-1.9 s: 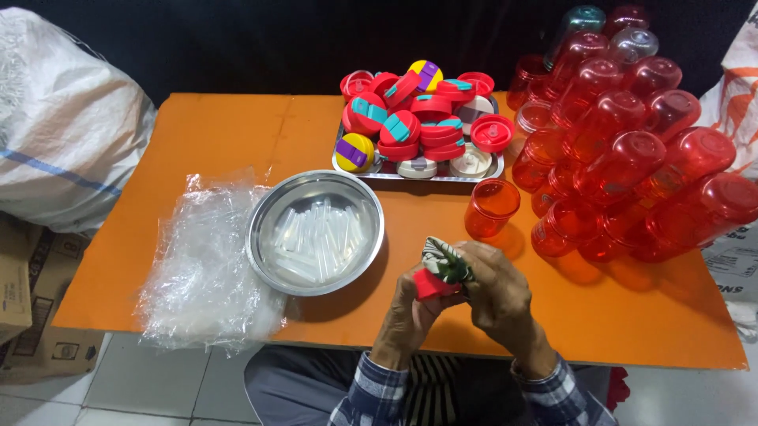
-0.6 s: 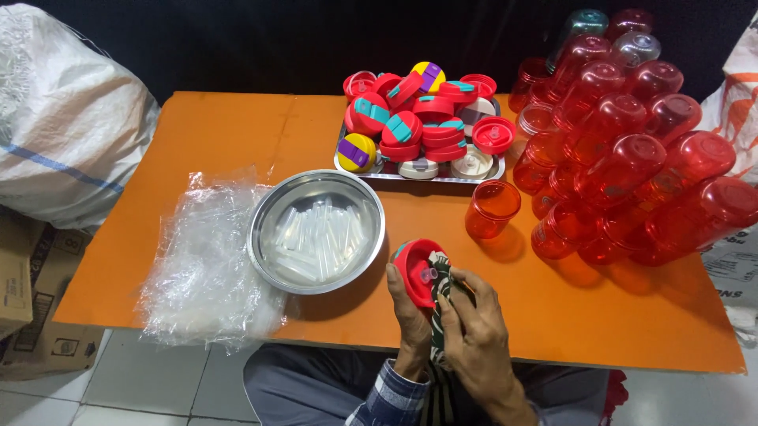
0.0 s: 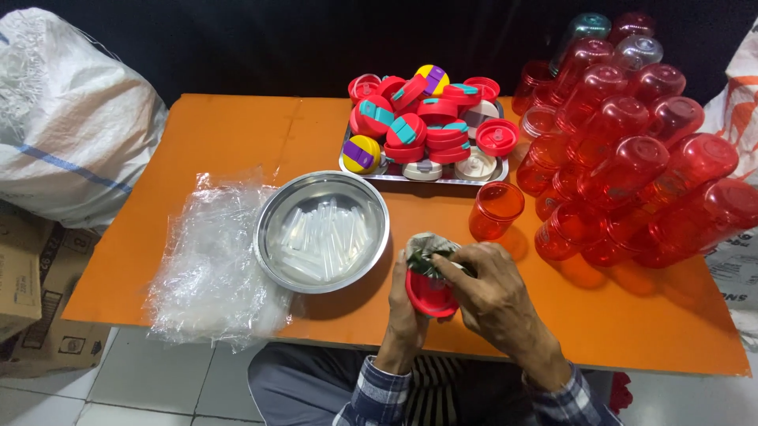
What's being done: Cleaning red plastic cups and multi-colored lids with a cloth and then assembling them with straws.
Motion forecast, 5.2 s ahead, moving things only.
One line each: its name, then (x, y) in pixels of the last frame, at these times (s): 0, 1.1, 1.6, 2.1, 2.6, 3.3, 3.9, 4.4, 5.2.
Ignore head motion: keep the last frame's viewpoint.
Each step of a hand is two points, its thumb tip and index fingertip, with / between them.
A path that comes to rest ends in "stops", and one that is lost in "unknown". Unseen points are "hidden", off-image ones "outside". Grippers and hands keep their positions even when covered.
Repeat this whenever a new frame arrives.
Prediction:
red lid with teal flip tab: (432, 291) (429, 278) (425, 274) (437, 285) (427, 278) (420, 271) (429, 275) stops
green and white leaf-print cloth: (434, 256) (467, 273) (465, 298) (454, 286) (492, 298) (526, 288) (559, 306) stops
left hand: (400, 253)/(443, 256) (398, 264)/(433, 250) (405, 268)/(423, 247) (416, 264)/(449, 258) (389, 258)/(432, 256) (393, 248)/(416, 251) (406, 244)/(420, 274) (414, 252)/(419, 252) (409, 258)/(413, 253)
right hand: (453, 276)/(438, 257) (446, 301)/(452, 283) (441, 305)/(441, 304) (467, 263)/(464, 276) (512, 287)/(503, 296) (515, 292)/(546, 266) (426, 312)/(451, 249) (419, 299)/(437, 249) (418, 297)/(432, 250)

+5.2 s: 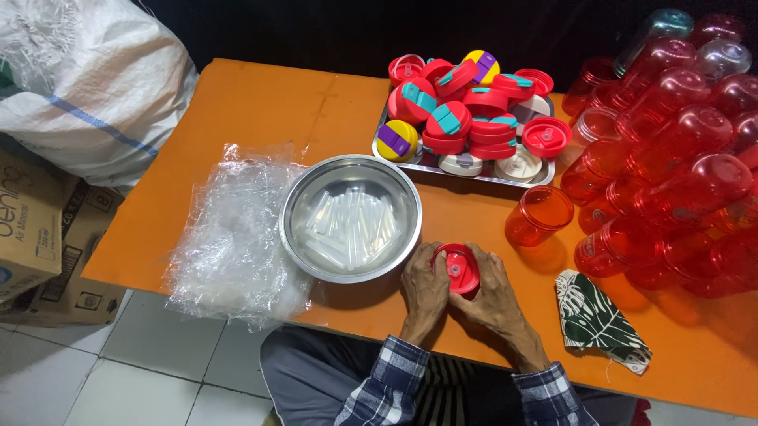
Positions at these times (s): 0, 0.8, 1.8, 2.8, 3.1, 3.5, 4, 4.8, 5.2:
red lid with teal flip tab: (456, 269) (449, 261) (453, 258) (452, 262) (451, 261) (455, 253) stops
left hand: (441, 252)/(445, 248) (434, 279)/(419, 257) (371, 264)/(371, 246) (472, 253)/(456, 232) (472, 281)/(452, 250) (475, 274)/(443, 237) (472, 275)/(445, 236) (459, 261)/(460, 249) (459, 256)/(458, 250)
right hand: (444, 294)/(465, 247) (439, 301)/(463, 232) (385, 227)/(376, 226) (467, 239)/(462, 229) (470, 246)/(469, 233) (465, 243)/(465, 233) (461, 245)/(461, 237) (462, 244)/(463, 238) (461, 245)/(466, 242)

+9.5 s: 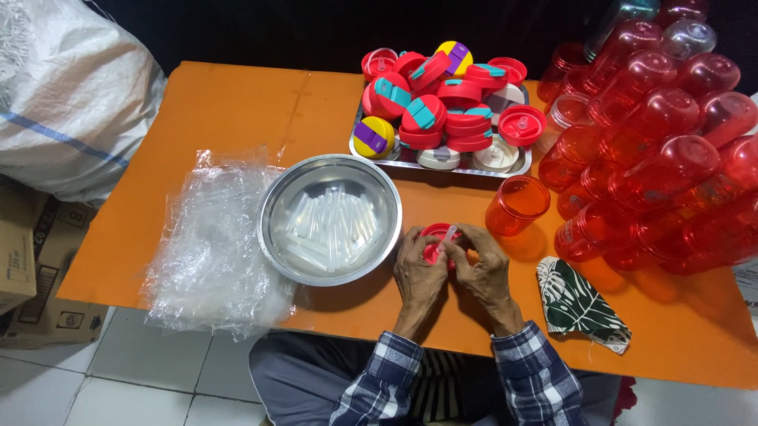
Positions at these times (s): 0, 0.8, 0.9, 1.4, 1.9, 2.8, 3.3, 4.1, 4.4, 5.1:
red lid with teal flip tab: (441, 245) (442, 251) (441, 252) (435, 261) (428, 267) (431, 285) (433, 284) (431, 297) (428, 294) (424, 285)
green and white leaf-print cloth: (579, 305) (579, 305) (579, 305) (579, 305) (548, 294) (474, 269) (477, 272) (489, 295) (470, 296) (487, 267)
clear plastic straw: (448, 237) (448, 242) (454, 239) (448, 236) (440, 240) (462, 260) (469, 259) (450, 294) (452, 293) (452, 269)
left hand: (444, 253)/(439, 242) (456, 279)/(424, 233) (458, 280)/(424, 235) (449, 281)/(416, 237) (417, 273)/(419, 249) (439, 302)/(414, 255) (448, 309)/(409, 258) (397, 262)/(451, 274) (390, 264)/(427, 264) (419, 299)/(402, 256)
right hand: (443, 239)/(454, 224) (460, 249)/(464, 240) (464, 250)/(464, 242) (471, 273)/(474, 263) (544, 310)/(550, 274) (485, 285)/(465, 267) (486, 284)/(469, 267) (489, 300)/(477, 272) (468, 307)/(453, 277) (491, 289)/(485, 263)

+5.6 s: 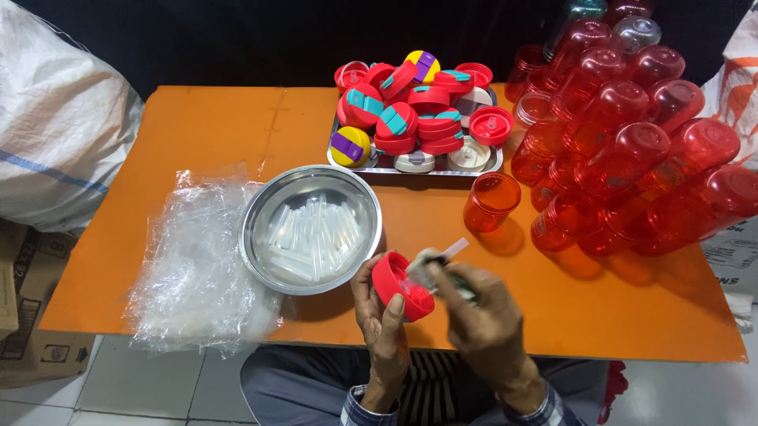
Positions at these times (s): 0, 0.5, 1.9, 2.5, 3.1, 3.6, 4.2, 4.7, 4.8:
green and white leaf-print cloth: (441, 275) (485, 257) (470, 277) (531, 266) (559, 285) stops
clear plastic straw: (439, 259) (445, 271) (419, 256) (428, 258) (416, 261) stops
translucent red plastic cup: (490, 202) (490, 202) (490, 202) (490, 202) (491, 202) (467, 220) (452, 233) (461, 239) (461, 239)
left hand: (397, 300)/(383, 259) (395, 295)/(391, 260) (371, 271)/(397, 263) (383, 270)/(404, 260) (371, 275)/(401, 262) stops
right hand: (452, 288)/(436, 268) (487, 257)/(489, 233) (475, 292)/(460, 271) (512, 268)/(530, 250) (462, 217)/(507, 173) (447, 236)/(480, 185) (429, 253)/(471, 190) (497, 273)/(506, 246) (500, 268)/(507, 246)

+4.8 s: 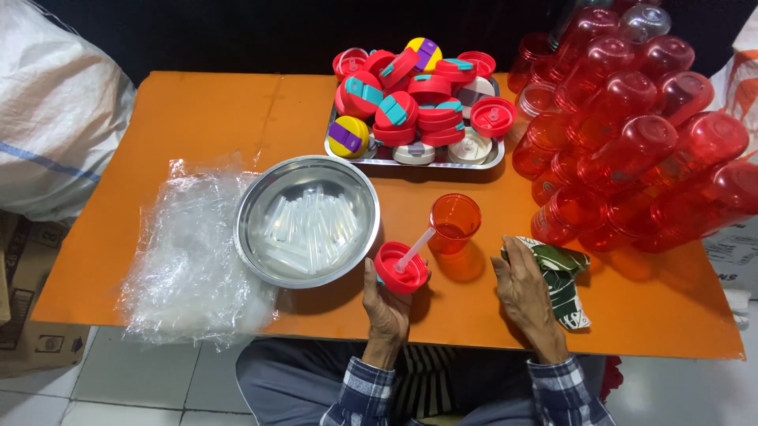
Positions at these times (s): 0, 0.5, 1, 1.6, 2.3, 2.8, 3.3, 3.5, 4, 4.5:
red lid with teal flip tab: (402, 267) (401, 267) (430, 265) (451, 246) (463, 203) (465, 192) (463, 200) (460, 205) (455, 213) (454, 212)
clear plastic straw: (416, 248) (431, 262) (465, 278) hidden hidden hidden hidden hidden hidden hidden
translucent red plastic cup: (454, 224) (454, 224) (454, 224) (454, 224) (454, 224) (454, 224) (450, 224) (446, 228) (443, 233) (439, 231)
left hand: (366, 262)/(393, 248) (370, 260)/(393, 245) (443, 267)/(423, 227) (472, 280)/(434, 211) (485, 241)/(444, 166) (491, 225)/(459, 151) (471, 255)/(444, 164) (460, 258)/(427, 179) (465, 239)/(433, 195) (466, 239)/(432, 196)
right hand: (496, 259)/(504, 237) (490, 257)/(501, 230) (432, 296)/(438, 222) (439, 282)/(456, 206) (460, 238)/(473, 158) (465, 220)/(469, 149) (450, 228)/(471, 164) (450, 234)/(467, 171) (444, 244)/(462, 180) (449, 242)/(457, 180)

